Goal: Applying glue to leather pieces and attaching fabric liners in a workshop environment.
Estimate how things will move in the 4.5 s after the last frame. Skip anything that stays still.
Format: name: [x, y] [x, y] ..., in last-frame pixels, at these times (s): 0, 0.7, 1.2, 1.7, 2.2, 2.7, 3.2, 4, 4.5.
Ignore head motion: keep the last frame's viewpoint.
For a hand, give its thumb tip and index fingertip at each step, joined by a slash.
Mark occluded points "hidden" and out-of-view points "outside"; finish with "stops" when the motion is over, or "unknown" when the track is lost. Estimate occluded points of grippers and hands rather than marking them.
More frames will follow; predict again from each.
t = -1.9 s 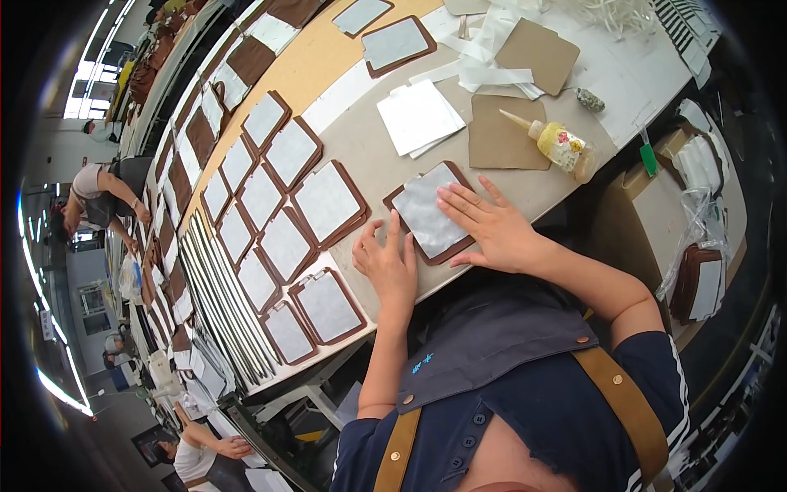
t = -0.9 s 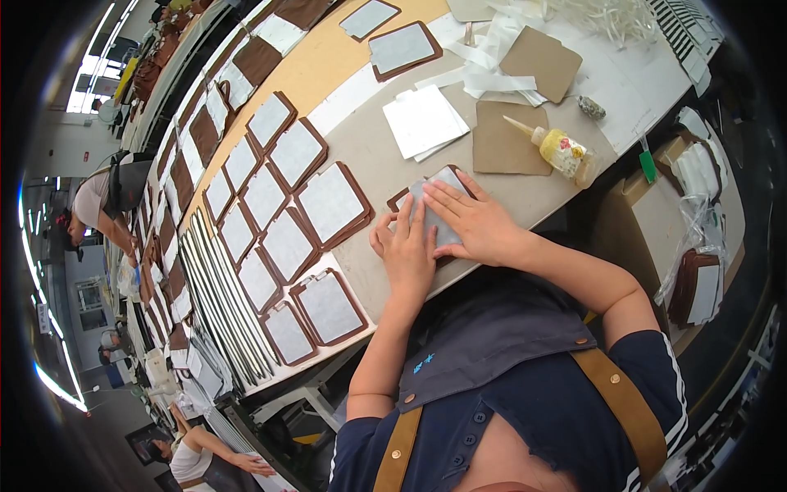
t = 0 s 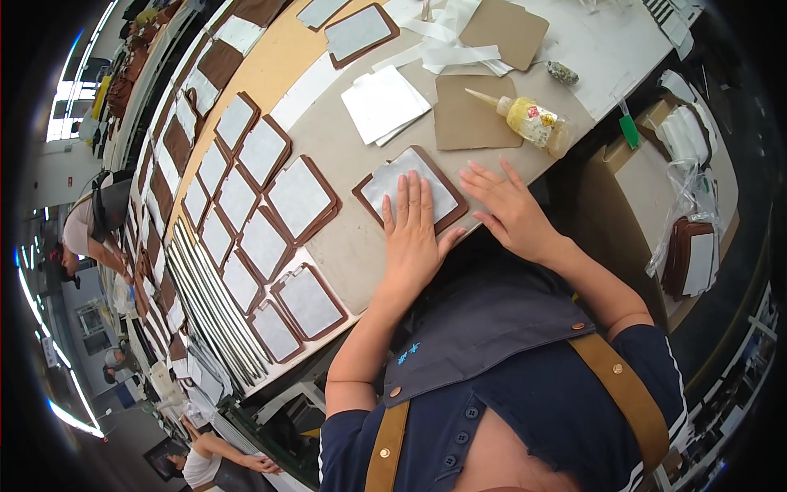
left hand: [460, 229]/[421, 179] [466, 227]/[427, 176] [458, 216]/[429, 178] [462, 224]/[431, 178] [478, 232]/[436, 182] [481, 228]/[436, 182] [481, 228]/[445, 179] [391, 270]/[394, 234] [392, 271]/[400, 237]
right hand: [477, 215]/[465, 183] [472, 219]/[458, 194] [473, 220]/[456, 194] [472, 217]/[459, 193] [487, 207]/[472, 186] [481, 220]/[466, 199] [490, 207]/[471, 190] [440, 248]/[412, 225] [446, 250]/[412, 230]

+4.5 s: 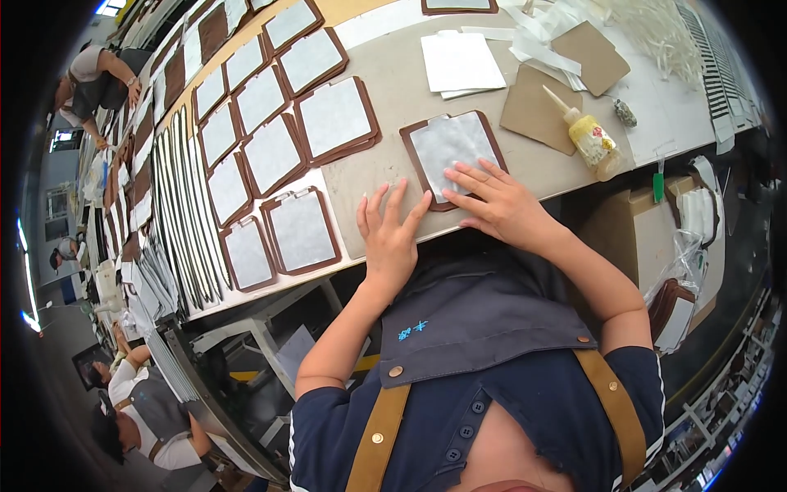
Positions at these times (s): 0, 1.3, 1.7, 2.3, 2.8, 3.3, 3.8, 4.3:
left hand: [402, 226]/[426, 194] [434, 216]/[419, 169] [430, 203]/[417, 164] [440, 194]/[432, 154] unknown
right hand: [466, 223]/[445, 191] [447, 228]/[444, 156] [447, 226]/[446, 151] [467, 214]/[472, 138] [473, 194]/[478, 127] [495, 199]/[494, 159] [513, 182]/[510, 179] [504, 177]/[505, 175]

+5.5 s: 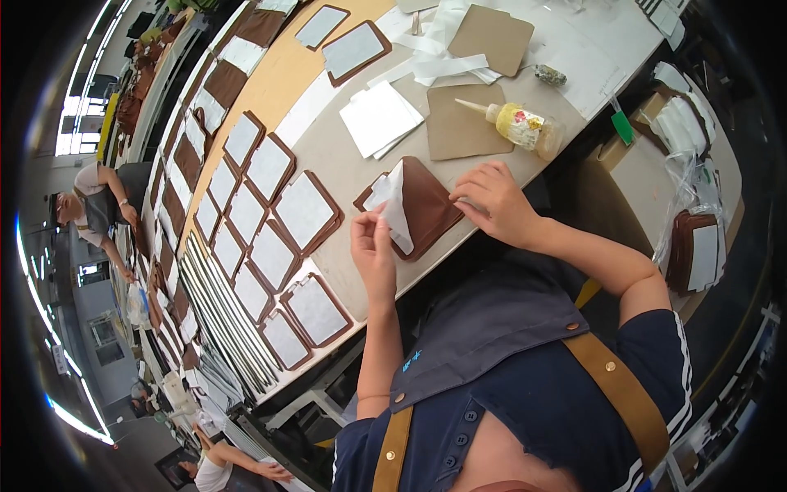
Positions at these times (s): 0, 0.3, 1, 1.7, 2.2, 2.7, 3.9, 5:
left hand: [378, 219]/[379, 218] [416, 226]/[413, 202] [460, 229]/[416, 177] [480, 225]/[433, 171] [510, 239]/[473, 183] [468, 270]/[443, 230] [438, 186]/[415, 157] [395, 258]/[403, 255]
right hand: [462, 208]/[458, 201] [437, 201]/[429, 164] [456, 200]/[447, 160] [479, 193]/[470, 172] [496, 191]/[486, 166] [472, 218]/[458, 198] [449, 187]/[440, 167] [455, 224]/[449, 209]

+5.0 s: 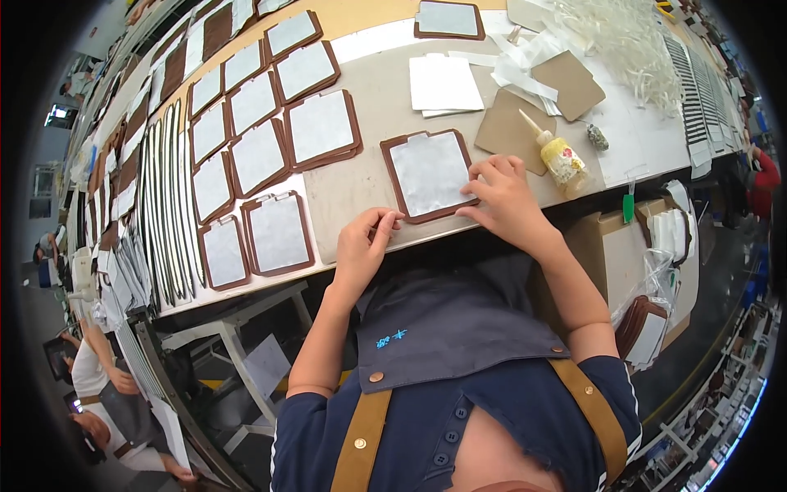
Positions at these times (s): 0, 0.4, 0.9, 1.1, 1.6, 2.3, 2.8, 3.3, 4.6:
light grey fabric liner: [432, 173] [430, 173] [427, 197] [403, 170] [303, 77] stops
brown leather piece: [432, 176] [430, 176] [427, 198] [403, 171] [305, 79] stops
glue bottle with yellow label: [563, 162] [563, 162] [563, 162] [563, 162] [563, 162] [559, 165] [643, 162] [533, 111] [477, 103]
left hand: [392, 215]/[399, 216] [389, 214]/[400, 218] [408, 201]/[406, 203] [370, 179]/[365, 172] [279, 87]/[266, 89] [494, 176]/[492, 151] [495, 175]/[491, 150] [401, 185]/[396, 156] [404, 182]/[400, 157]
right hand: [464, 211]/[468, 195] [448, 210]/[452, 197] [462, 224]/[463, 218] [488, 187]/[490, 181] [487, 180]/[487, 175] [559, 182]/[589, 173] [661, 187]/[642, 161] [557, 111]/[557, 82] [483, 104]/[488, 63]

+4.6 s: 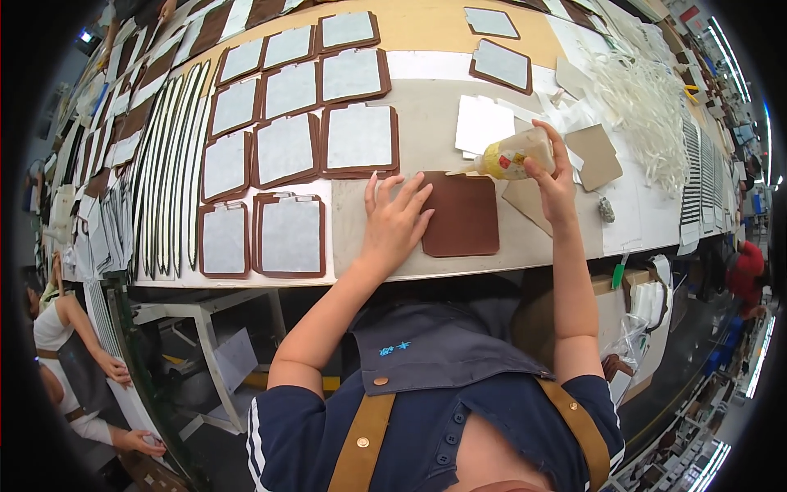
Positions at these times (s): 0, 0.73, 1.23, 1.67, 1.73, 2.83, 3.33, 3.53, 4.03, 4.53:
glue bottle with yellow label: [514, 156] [516, 155] [514, 156] [515, 161] [518, 164] [500, 208] [505, 174] [500, 170] [500, 178] [503, 218]
right hand: [523, 161]/[535, 123] [523, 161]/[535, 122] [523, 160]/[535, 122] [524, 167]/[533, 128] [528, 168]/[537, 129] [499, 217]/[535, 191] [516, 179]/[535, 140] [509, 175]/[525, 135] [509, 180]/[519, 142] [519, 219]/[518, 175]

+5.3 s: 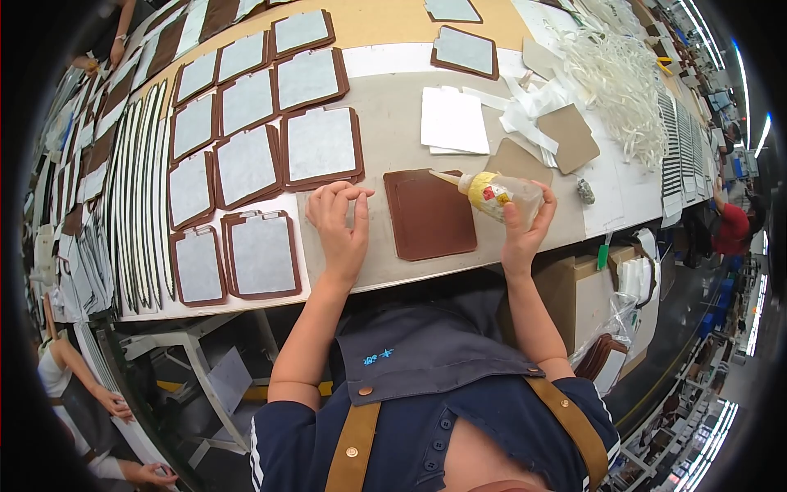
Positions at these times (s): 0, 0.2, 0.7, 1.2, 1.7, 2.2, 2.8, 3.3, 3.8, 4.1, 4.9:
glue bottle with yellow label: [500, 198] [487, 199] [513, 176] [505, 184] [500, 202] [522, 198] [529, 159] [526, 166] [532, 204] [544, 244] [513, 288]
left hand: [366, 198]/[368, 195] [366, 199]/[368, 194] [365, 198]/[367, 194] [365, 198]/[367, 194] [363, 199]/[367, 194] [362, 198]/[366, 195] [361, 198]/[365, 194] [362, 199]/[365, 195] [362, 198]/[366, 194] [358, 197]/[362, 194] [348, 201]/[360, 210]
right hand: [506, 203]/[532, 183] [490, 204]/[520, 181] [527, 181]/[546, 152] [504, 191]/[533, 154] [487, 214]/[528, 175] [516, 206]/[554, 174] [544, 155]/[550, 131] [539, 160]/[544, 134] [548, 199]/[549, 170] [571, 245]/[561, 224] [510, 295]/[551, 289]

